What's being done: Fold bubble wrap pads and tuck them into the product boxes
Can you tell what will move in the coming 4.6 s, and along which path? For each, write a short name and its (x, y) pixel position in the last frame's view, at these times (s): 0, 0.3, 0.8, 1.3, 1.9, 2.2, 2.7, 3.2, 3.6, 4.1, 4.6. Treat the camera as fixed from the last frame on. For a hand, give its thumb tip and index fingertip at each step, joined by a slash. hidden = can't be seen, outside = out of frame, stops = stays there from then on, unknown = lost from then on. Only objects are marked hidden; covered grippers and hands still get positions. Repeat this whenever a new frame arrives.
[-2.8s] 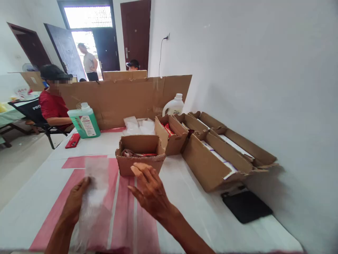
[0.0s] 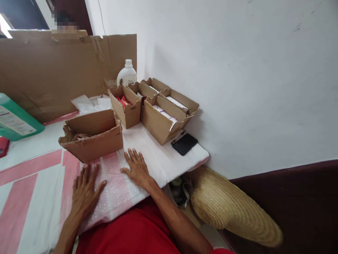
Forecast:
clear bubble wrap sheet: (112, 185) (109, 185) (115, 201) (112, 190) (109, 188) (110, 186) (108, 186) (109, 183) (126, 177) (125, 178) (128, 186)
left hand: (102, 180)/(95, 166) (100, 212)/(92, 185) (81, 231)/(92, 214) (87, 203)/(86, 204) (87, 197)/(80, 191) (109, 213)/(111, 196) (110, 211)/(111, 195) (112, 209)/(113, 193) (127, 205)/(130, 192) (121, 205)/(126, 201) (120, 200)/(118, 187)
right hand: (120, 169)/(124, 153) (129, 191)/(128, 161) (149, 196)/(138, 187) (140, 182)/(140, 187) (138, 177)/(140, 182) (139, 176)/(140, 182) (119, 208)/(119, 183) (134, 183)/(135, 186) (142, 166)/(141, 167) (127, 208)/(126, 196) (138, 190)/(134, 190)

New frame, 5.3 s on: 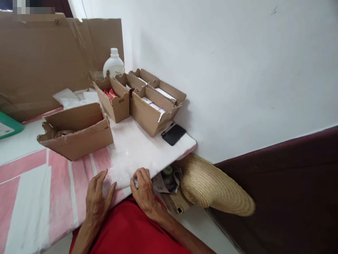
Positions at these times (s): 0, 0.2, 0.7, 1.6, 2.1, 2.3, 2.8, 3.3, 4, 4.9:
clear bubble wrap sheet: (121, 171) (123, 171) (123, 173) (123, 172) (123, 168) (116, 139) (84, 128) outside stops
cardboard box with brown packets: (77, 132) (77, 132) (77, 132) (77, 132) (77, 132) (77, 132) (74, 136) (70, 137) (62, 150) outside
left hand: (113, 184)/(107, 171) (116, 193)/(119, 184) (113, 188)/(114, 186) (127, 186)/(126, 168) (119, 172)/(124, 166) (97, 160)/(90, 143) (77, 161)/(73, 151) (53, 165)/(16, 158) (62, 171)/(47, 161) outside
right hand: (135, 179)/(132, 180) (135, 179)/(132, 170) (135, 181)/(133, 183) (121, 184)/(125, 161) (127, 169)/(125, 169) (124, 140)/(118, 139) (79, 131)/(80, 132) (85, 116)/(88, 113) (95, 146)/(96, 137) outside

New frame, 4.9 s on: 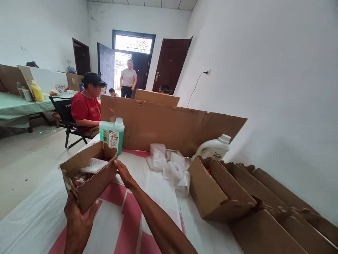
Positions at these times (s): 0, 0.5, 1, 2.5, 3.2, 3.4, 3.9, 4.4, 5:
cardboard box with brown packets: (90, 176) (100, 161) (125, 187) stops
clear bubble wrap sheet: (178, 176) (178, 176) (178, 176) (120, 240) outside outside outside outside outside
left hand: (98, 197)/(81, 182) (107, 188)/(86, 176) (154, 230)/(141, 201) (122, 253)/(123, 250) outside outside outside unknown

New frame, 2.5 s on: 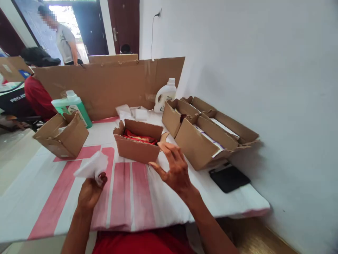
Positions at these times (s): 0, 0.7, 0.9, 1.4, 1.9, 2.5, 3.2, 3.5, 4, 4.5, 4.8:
clear bubble wrap sheet: (92, 167) (138, 198) (139, 198) (139, 197) (136, 202) (136, 193) (134, 195) (134, 194) (135, 197) (132, 212) (133, 203)
left hand: (97, 172)/(96, 170) (128, 199)/(128, 194) (131, 198)/(126, 203) (134, 196)/(123, 202) unknown
right hand: (150, 161)/(154, 144) (139, 177)/(141, 182) (146, 171)/(148, 186) (150, 179)/(152, 179) (163, 188)/(159, 173) (156, 172)/(156, 169) (130, 186)/(138, 168) (144, 188)/(150, 170) (158, 235)/(152, 197) (163, 220)/(155, 207) (163, 210)/(156, 206)

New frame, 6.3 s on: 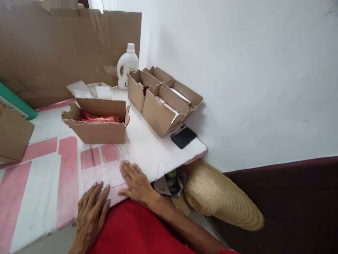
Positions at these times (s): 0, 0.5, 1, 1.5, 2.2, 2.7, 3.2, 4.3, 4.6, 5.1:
clear bubble wrap sheet: (108, 176) (109, 177) (118, 179) (117, 180) (121, 178) (120, 177) (121, 174) (119, 173) (119, 169) (106, 104)
left hand: (106, 202)/(109, 187) (110, 200)/(113, 188) (105, 205)/(110, 189) (102, 208)/(111, 199) (109, 197)/(112, 195) (111, 189)/(106, 176) (113, 193)/(119, 184) (123, 188)/(124, 172) (115, 183)/(120, 171) (82, 132)/(76, 110)
right hand: (117, 191)/(118, 169) (122, 183)/(124, 184) (133, 172)/(129, 173) (122, 198)/(116, 194) (133, 190)/(131, 194) (133, 186)/(133, 187) (128, 194)/(126, 182) (123, 179)/(120, 169) (125, 179)/(121, 173) (119, 110)/(118, 110)

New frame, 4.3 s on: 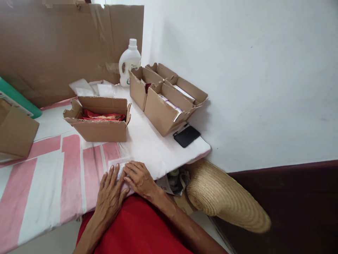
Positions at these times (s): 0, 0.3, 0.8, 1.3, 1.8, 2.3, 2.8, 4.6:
clear bubble wrap sheet: (120, 171) (121, 167) (107, 102) (99, 118) (122, 122) (122, 122) (122, 122) hidden
cardboard box with red packets: (99, 120) (99, 120) (99, 120) (99, 122) (99, 123) (113, 126) (114, 134) hidden
left hand: (124, 186)/(126, 171) (116, 181)/(122, 169) (82, 131)/(76, 108) (90, 138)/(91, 126) (47, 123)/(62, 118) (78, 145)/(89, 132) (81, 162)/(85, 147) (105, 172)/(95, 159)
right hand: (125, 177)/(121, 168) (127, 178)/(123, 171) (119, 108)/(118, 108) (104, 121)/(106, 121) (129, 119)/(134, 111) (135, 132)/(135, 125) (129, 138)/(130, 133) (166, 111)/(165, 110)

